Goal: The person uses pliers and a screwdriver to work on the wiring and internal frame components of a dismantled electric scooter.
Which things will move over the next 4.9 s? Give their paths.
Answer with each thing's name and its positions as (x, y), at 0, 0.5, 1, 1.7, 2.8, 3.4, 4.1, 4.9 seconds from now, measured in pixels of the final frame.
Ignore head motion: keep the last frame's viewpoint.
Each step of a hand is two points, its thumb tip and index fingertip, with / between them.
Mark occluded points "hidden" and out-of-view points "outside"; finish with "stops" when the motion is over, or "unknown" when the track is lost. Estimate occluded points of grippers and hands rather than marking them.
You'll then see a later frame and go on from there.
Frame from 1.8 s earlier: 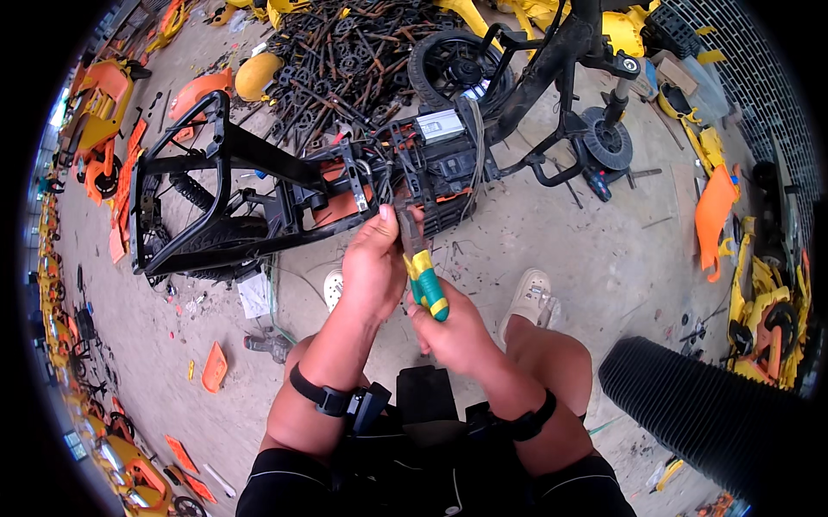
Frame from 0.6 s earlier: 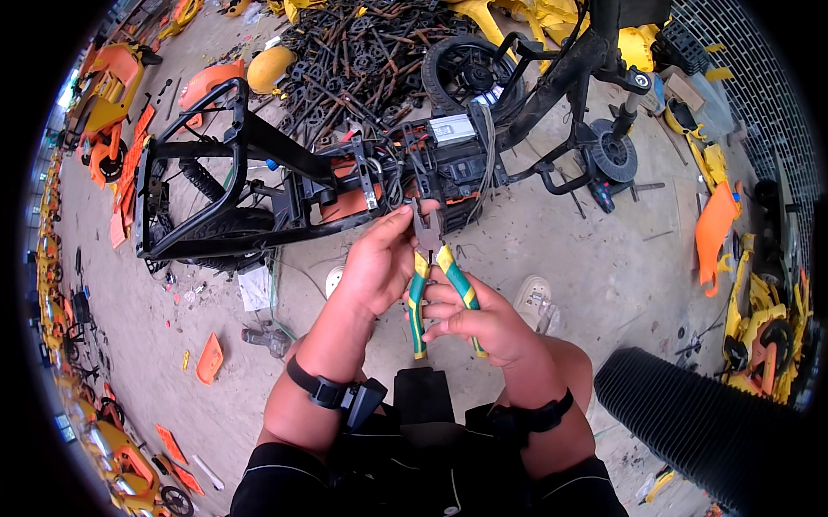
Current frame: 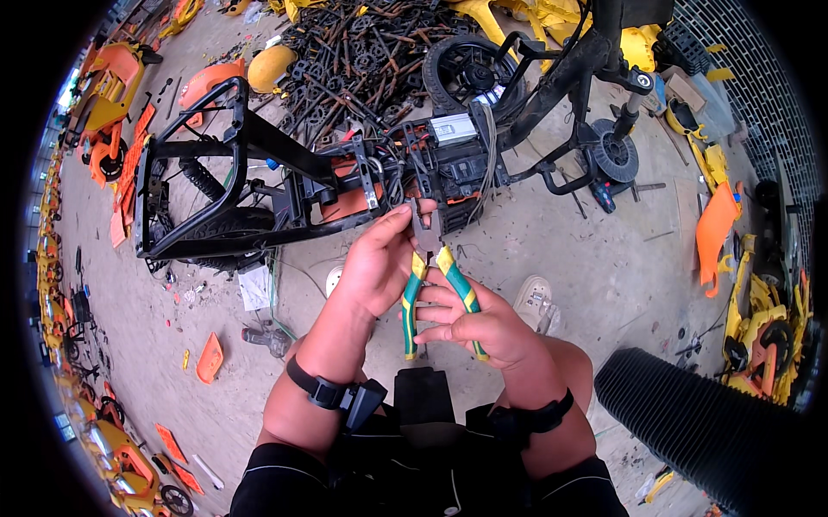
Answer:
green and yellow pliers: (433, 265) (437, 267) (503, 243) (505, 242) (505, 244) (467, 255) (464, 252) (440, 268)
short dark wire piece: (417, 211) (420, 217) (421, 240) hidden (419, 221) (403, 205) (430, 212) (431, 229)
left hand: (400, 208)/(427, 203) (397, 208)/(429, 206) (386, 204)/(422, 189) (423, 229)/(426, 195) (411, 224)/(416, 195) (394, 204)/(409, 223) (412, 216)/(422, 208) (426, 232)/(428, 228)
right hand: (445, 329)/(420, 273) (456, 332)/(430, 271) (498, 288)/(487, 233) (498, 279)/(487, 233) (496, 280)/(487, 235) (464, 305)/(455, 255) (458, 303)/(451, 252) (440, 321)/(442, 270)

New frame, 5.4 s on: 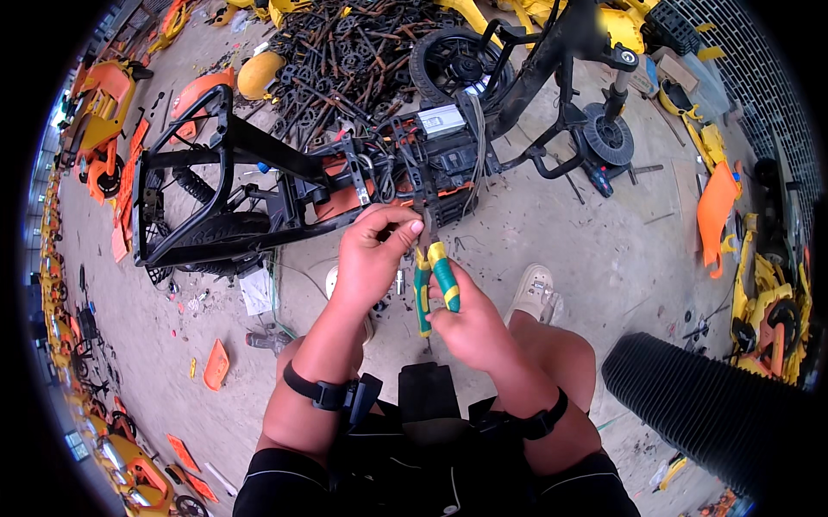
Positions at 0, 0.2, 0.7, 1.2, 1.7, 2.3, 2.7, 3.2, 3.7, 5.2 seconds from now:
green and yellow pliers: (432, 260) (433, 260) (424, 264) (420, 271) (420, 272) (417, 278) (412, 270) (407, 275) (413, 274) (526, 193)
short dark wire piece: (422, 220) (422, 218) (405, 205) (397, 208) (397, 209) hidden hidden hidden hidden (420, 230)
left hand: (418, 226)/(416, 221) (419, 226)/(415, 220) (408, 219)/(414, 198) (403, 222)/(405, 200) (401, 223)/(406, 205) (371, 213)/(420, 207) (386, 192)/(430, 199) (383, 189)/(413, 210) (391, 185)/(416, 207) (432, 239)/(425, 228)
right hand: (436, 312)/(438, 260) (438, 311)/(440, 262) (431, 323)/(422, 272) (429, 331)/(413, 279) (428, 328)/(414, 280) (421, 323)/(402, 289) (422, 312)/(391, 307) (411, 309)/(394, 312) (404, 306)/(394, 305) (518, 207)/(502, 196)

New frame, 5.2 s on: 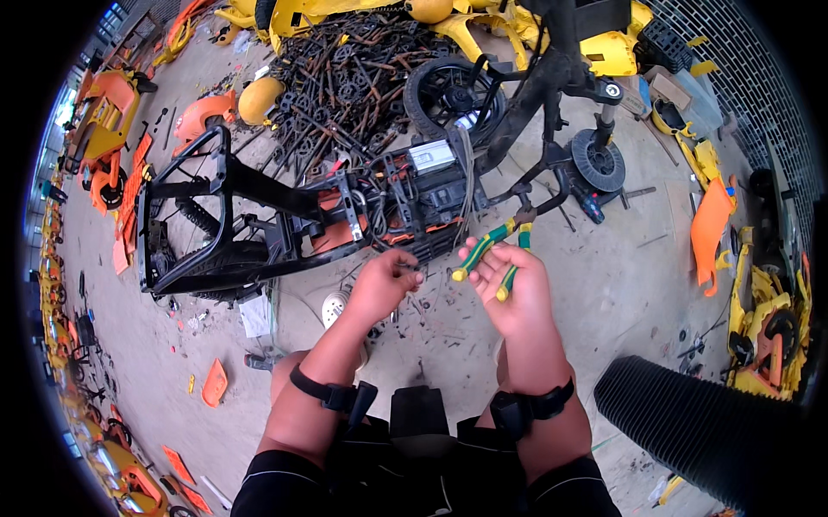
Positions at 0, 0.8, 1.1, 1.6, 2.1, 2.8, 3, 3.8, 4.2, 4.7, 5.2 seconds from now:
green and yellow pliers: (507, 235) (533, 217) (522, 211) (530, 221) (508, 247) (565, 226) (573, 239) (508, 244) (505, 244) (497, 260) (448, 245)
thin grey cable: hidden (461, 176) (463, 173) (421, 195) (388, 268) (416, 292) (411, 273) (449, 229) (412, 295) (381, 289) (352, 264)
left hand: (420, 276)/(414, 265) (467, 195)/(450, 196) (461, 185)/(451, 194) (409, 209)/(420, 219) (385, 317)/(395, 307) (393, 349)/(410, 336) (343, 338)/(336, 290) (409, 256)/(388, 210) (381, 281)/(372, 263) (370, 282)/(388, 276) (331, 264)/(336, 246)
right hand: (500, 249)/(485, 238) (509, 232)/(502, 229) (495, 224)/(486, 223) (504, 228)/(493, 228) (498, 257)/(489, 254) (568, 237)/(544, 197) (566, 245)/(555, 217) (477, 245)/(468, 240) (480, 246)/(472, 241) (470, 258)/(464, 254) (421, 256)/(420, 257)

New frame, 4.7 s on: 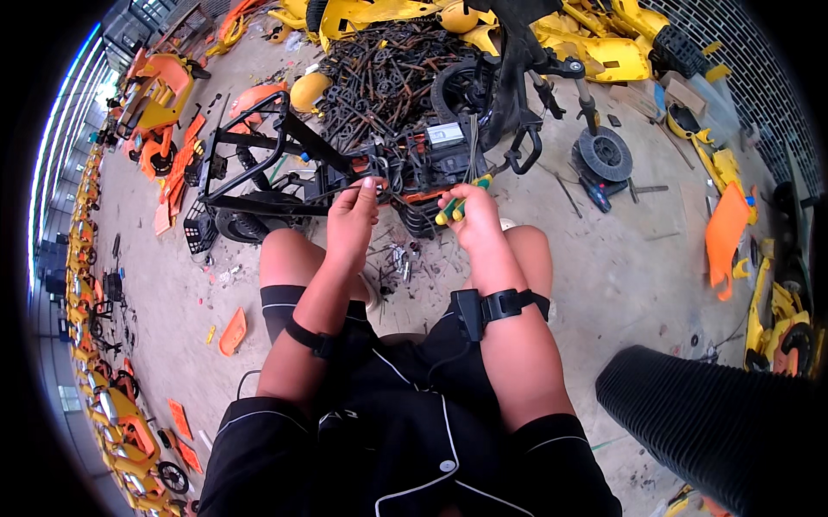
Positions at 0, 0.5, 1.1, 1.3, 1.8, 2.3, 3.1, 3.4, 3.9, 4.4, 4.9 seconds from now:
green and yellow pliers: (474, 189) (440, 180) (455, 167) stops
long flathead screwdriver: hidden hidden hidden hidden hidden (428, 157) (387, 211) (401, 219) (414, 144) (418, 157) (416, 146)
thin grey cable: (378, 190) (365, 190) (371, 135) (370, 130) (366, 134) (359, 143) (340, 170) (359, 184) (359, 132) (392, 139) (412, 136)
left hand: (369, 180)/(385, 185) (350, 187)/(356, 177) (362, 153)/(372, 151) (362, 145)/(371, 139) (357, 149)/(365, 148) (351, 155)/(362, 149) (336, 174)/(350, 169) (356, 185)/(368, 183) (357, 134)/(365, 135) (388, 140)/(398, 138) (406, 134)/(415, 134)
right hand: (454, 189)/(452, 189) (419, 191)/(419, 193) (457, 188)/(470, 166) (452, 185)/(464, 163) (428, 184)/(442, 178) (417, 222)/(419, 205) (431, 269)/(438, 251) (436, 268)/(445, 254) (471, 163)/(458, 148) (451, 180)/(439, 154) (445, 172)/(440, 150)

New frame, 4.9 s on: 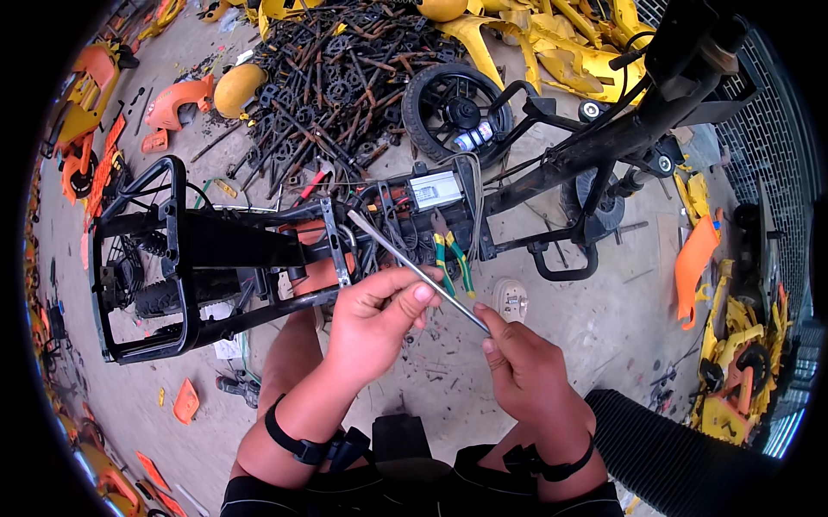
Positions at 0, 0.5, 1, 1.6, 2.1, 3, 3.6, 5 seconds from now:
long flathead screwdriver: (433, 286) (423, 286) (416, 282) (476, 245) (453, 240) (426, 284) (435, 263) (484, 227)
thin grey cable: (436, 284) (449, 309) (446, 314) (416, 283) (452, 302) (434, 296) (442, 292) (456, 269)
left hand: (428, 288)/(437, 273) (438, 313)/(453, 301) (437, 318)/(454, 307) (406, 295)/(422, 276) (444, 302)/(448, 296) (426, 306)/(437, 296) (429, 296)/(448, 287) (435, 274)/(454, 277)
right hand: (488, 345)/(481, 308) (469, 349)/(463, 314) (459, 351)/(452, 315) (483, 325)/(485, 288) (464, 319)/(456, 311) (457, 340)/(461, 339) (463, 326)/(467, 327) (492, 288)/(490, 295)

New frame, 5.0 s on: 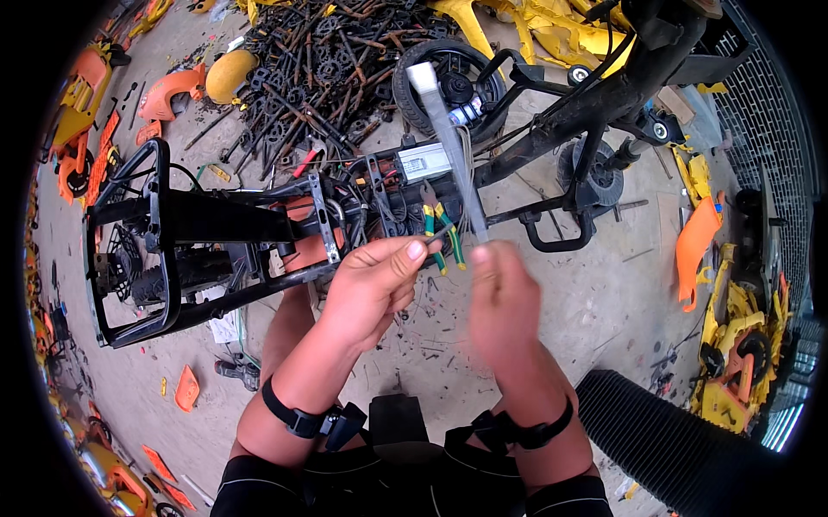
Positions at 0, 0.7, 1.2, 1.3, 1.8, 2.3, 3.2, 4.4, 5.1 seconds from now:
green and yellow pliers: (436, 217) (436, 217) (436, 217) (436, 217) (436, 217) (436, 217) (436, 217) (430, 207) (426, 257)
long flathead screwdriver: (466, 191) (401, 221) (474, 185) (426, 201) (487, 197) (410, 227) (400, 203) stops
thin grey cable: (437, 235) (435, 233) (426, 230) (424, 226) (410, 224) (404, 206) (347, 177) (397, 202) (405, 222)
left hand: (413, 240)/(436, 244) (410, 249)/(439, 237) (406, 240)/(430, 229) (407, 239)/(431, 226) (395, 236)/(423, 225) (384, 223)/(406, 212) (338, 189)/(352, 180) (382, 215)/(393, 209) (395, 233)/(403, 230)
right hand: (476, 254)/(475, 263) (446, 281)/(449, 285) (492, 244)/(489, 255) (459, 258)/(463, 268) (488, 234)/(485, 249) (422, 270)/(420, 259) (409, 240)/(410, 219) (439, 238)/(430, 220) (411, 320)/(404, 272)

